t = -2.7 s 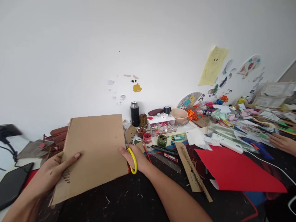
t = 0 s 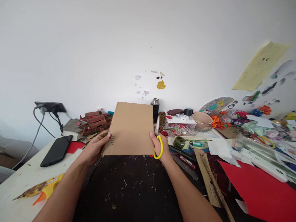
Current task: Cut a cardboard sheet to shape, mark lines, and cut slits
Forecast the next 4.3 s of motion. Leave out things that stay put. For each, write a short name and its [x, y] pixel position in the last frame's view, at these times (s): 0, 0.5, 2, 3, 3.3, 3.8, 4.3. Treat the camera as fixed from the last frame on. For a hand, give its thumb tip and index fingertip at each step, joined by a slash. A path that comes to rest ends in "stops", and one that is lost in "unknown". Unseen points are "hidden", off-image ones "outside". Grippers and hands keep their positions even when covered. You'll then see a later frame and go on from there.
brown cardboard sheet: [132, 127] [139, 124] [141, 122] [115, 116] [99, 112] [101, 113] [102, 113]
scissors with yellow and red handles: [157, 139] [163, 137] [145, 155] [154, 140] [147, 146] [141, 150] [141, 149]
left hand: [113, 134]/[116, 133] [116, 136]/[117, 139] [137, 151]/[142, 135] [108, 128]/[103, 126] [96, 126]/[92, 124] stops
right hand: [150, 132]/[148, 136] [156, 128]/[152, 130] [132, 147]/[131, 143] [153, 128]/[141, 143] [144, 137]/[133, 143] [136, 150]/[129, 145] [135, 145]/[130, 149]

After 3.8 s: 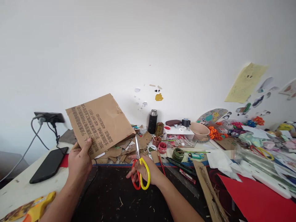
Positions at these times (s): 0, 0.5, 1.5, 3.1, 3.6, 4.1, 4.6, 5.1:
brown cardboard sheet: [100, 124] [102, 124] [113, 133] [113, 128] [113, 130] [113, 127] [108, 123] [112, 128]
scissors with yellow and red handles: [139, 163] [139, 162] [147, 156] hidden [155, 151] [153, 151] [152, 151] [155, 149]
left hand: [95, 136]/[91, 136] [96, 137]/[92, 136] [112, 146]/[110, 143] [130, 164]/[127, 164] [130, 164]/[126, 167] [129, 163]/[123, 163] [123, 157]/[116, 161] [115, 152]/[110, 144]
right hand: [134, 162]/[127, 158] [133, 157]/[128, 162] [142, 147]/[139, 154] unknown

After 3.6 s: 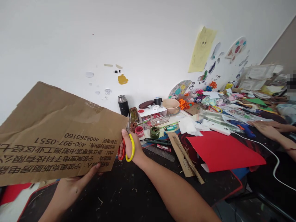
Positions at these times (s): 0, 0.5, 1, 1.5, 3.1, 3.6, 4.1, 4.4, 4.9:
brown cardboard sheet: [60, 134] [58, 132] [49, 128] [64, 132] [95, 174] [93, 174] [73, 153] [71, 155] [83, 144]
left hand: [100, 164]/[99, 167] [97, 163]/[95, 165] [88, 160]/[84, 166] [76, 158]/[71, 151] unknown
right hand: [122, 127]/[120, 139] [121, 128]/[121, 143] [117, 130]/[120, 143] [121, 127]/[123, 140] [122, 128]/[119, 136] [122, 129]/[121, 136] unknown

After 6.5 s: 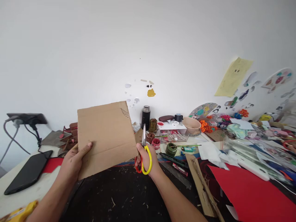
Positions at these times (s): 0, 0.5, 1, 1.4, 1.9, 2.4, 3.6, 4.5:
brown cardboard sheet: [106, 136] [114, 134] [111, 130] [83, 125] [84, 125] [85, 127] [87, 128] [89, 130]
scissors with yellow and red handles: [144, 150] [146, 151] [141, 154] [133, 160] [127, 166] [128, 166] [130, 163] [131, 161]
right hand: [137, 141]/[137, 150] [139, 140]/[139, 148] [133, 145]/[134, 152] [127, 151]/[123, 159] [120, 168]/[114, 162] [116, 163]/[117, 167] [120, 158]/[120, 166] [120, 157]/[124, 167]

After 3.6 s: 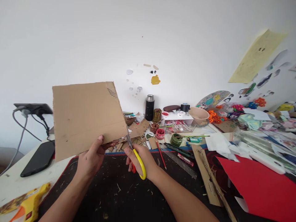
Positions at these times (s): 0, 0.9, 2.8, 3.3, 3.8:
brown cardboard sheet: [88, 117] [90, 119] hidden [96, 123] [96, 123]
right hand: [123, 148]/[124, 155] [123, 146]/[128, 156] [126, 143]/[130, 153] stops

